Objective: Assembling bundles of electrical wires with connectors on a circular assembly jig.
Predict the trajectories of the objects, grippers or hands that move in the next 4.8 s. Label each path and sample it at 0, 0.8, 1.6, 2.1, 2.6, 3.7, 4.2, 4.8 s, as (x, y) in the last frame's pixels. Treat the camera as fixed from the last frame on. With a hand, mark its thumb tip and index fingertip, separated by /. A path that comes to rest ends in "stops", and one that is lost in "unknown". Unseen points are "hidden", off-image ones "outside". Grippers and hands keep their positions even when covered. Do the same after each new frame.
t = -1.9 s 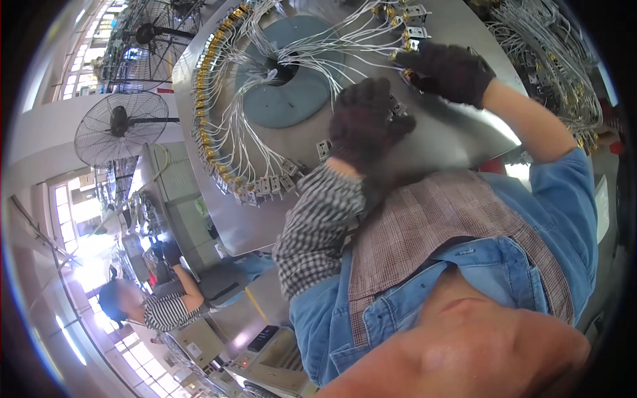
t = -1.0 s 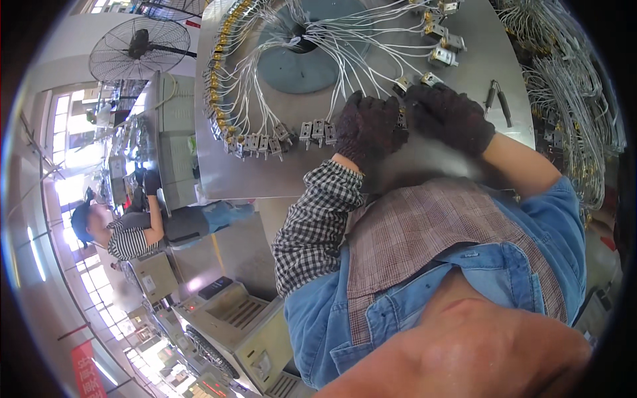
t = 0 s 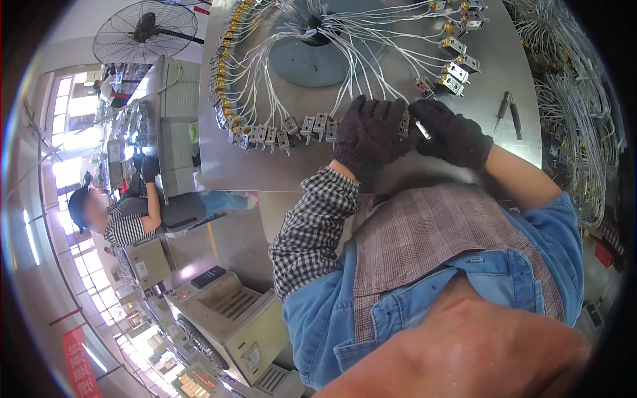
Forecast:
bundle of silver wires with metal connectors: (326, 32) (335, 29) (330, 34) (331, 34) (332, 32) (341, 28) stops
left hand: (411, 137)/(397, 105) (410, 147)/(395, 101) (429, 136)/(409, 98) (431, 141)/(415, 114) (440, 135)/(417, 107) (424, 143)/(416, 112) (429, 161)/(411, 101) (473, 116)/(447, 101)
right hand: (418, 139)/(412, 106) (449, 135)/(432, 87) (431, 101)/(421, 77) (440, 125)/(424, 98) (441, 128)/(426, 99) (432, 140)/(422, 106) (468, 74)/(468, 42) (460, 109)/(449, 84)

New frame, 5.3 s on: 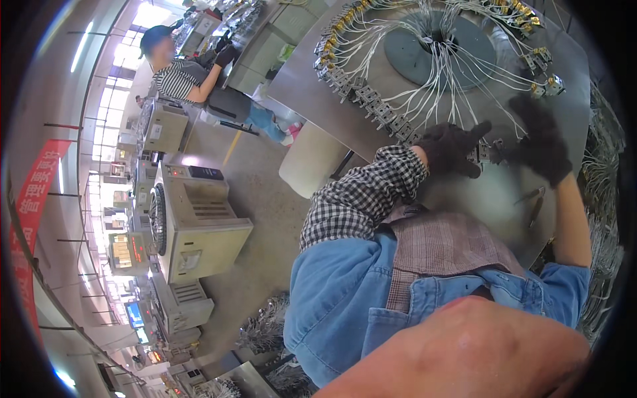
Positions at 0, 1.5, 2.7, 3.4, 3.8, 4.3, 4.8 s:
bundle of silver wires with metal connectors: (444, 48) (444, 51) (441, 49) (441, 53) (442, 55) (440, 54) (428, 47)
left hand: (474, 176)/(475, 126) (488, 174)/(485, 148) (489, 175)/(487, 143) (491, 175)/(488, 143) (489, 183)/(488, 148) (394, 53)/(374, 27) (389, 35)/(387, 19)
right hand: (515, 151)/(515, 102) (511, 139)/(516, 107) (535, 97)/(537, 68) (523, 163)/(519, 133) (526, 164)/(513, 134) (514, 164)/(516, 127) (435, 179)/(463, 145)

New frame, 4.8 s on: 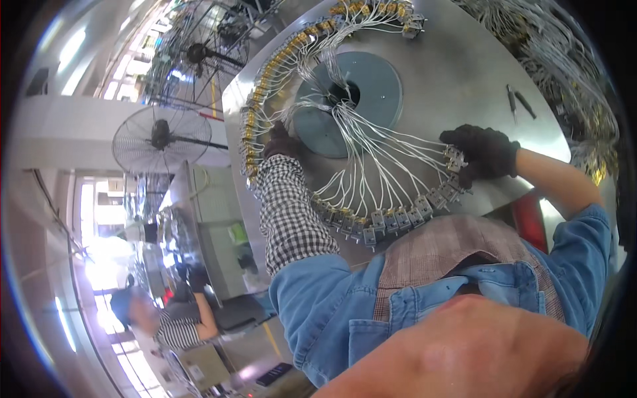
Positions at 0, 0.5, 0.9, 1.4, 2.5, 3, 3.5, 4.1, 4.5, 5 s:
bundle of silver wires with metal connectors: (336, 107) (319, 121) (329, 111) (348, 89) (344, 97) (338, 101) (335, 104) (335, 105) (335, 110) (337, 112)
left hand: (295, 137)/(279, 126) (307, 95)/(294, 79) (362, 170)/(345, 139) (454, 162)/(427, 116) (455, 176)/(443, 148) (455, 180)/(441, 152) (456, 178)/(441, 150) (454, 179)/(440, 150) (454, 179)/(442, 151) (447, 176)/(427, 140)
right hand: (468, 185)/(449, 138) (382, 254)/(373, 206) (473, 76)/(464, 36) (467, 118)/(453, 87) (482, 102)/(468, 94) (479, 104)/(467, 92) (481, 118)/(468, 109) (481, 118)/(469, 105) (473, 132)/(461, 123) (460, 167)/(439, 133)

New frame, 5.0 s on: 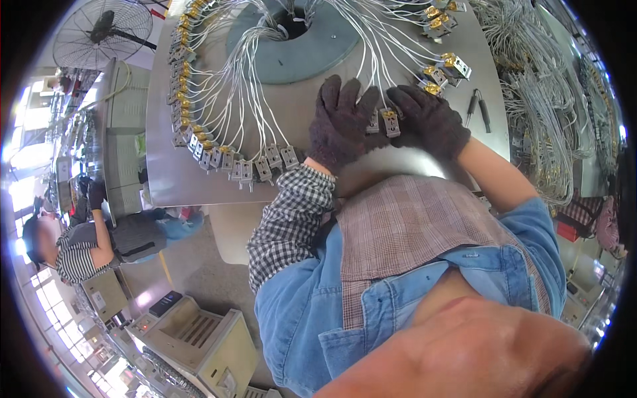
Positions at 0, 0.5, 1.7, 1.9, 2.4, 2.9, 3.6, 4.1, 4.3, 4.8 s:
bundle of silver wires with metal connectors: (287, 28) (289, 27) (292, 22) (300, 17) (324, 9) (318, 12) (326, 13) (330, 12) (323, 13) (334, 14)
left hand: (381, 139)/(375, 93) (386, 146)/(377, 102) (396, 137)/(381, 107) (398, 129)/(381, 102) (403, 139)/(387, 88) (436, 124)/(413, 80) (429, 119)/(402, 100) (413, 131)/(395, 104) (398, 135)/(380, 113) (420, 137)/(389, 93)
right hand: (398, 136)/(391, 92) (407, 141)/(391, 102) (401, 142)/(398, 107) (400, 133)/(393, 99) (449, 71)/(443, 49) (435, 97)/(425, 64) (418, 122)/(398, 81) (419, 133)/(404, 103) (414, 142)/(393, 111) (438, 44)/(432, 23)

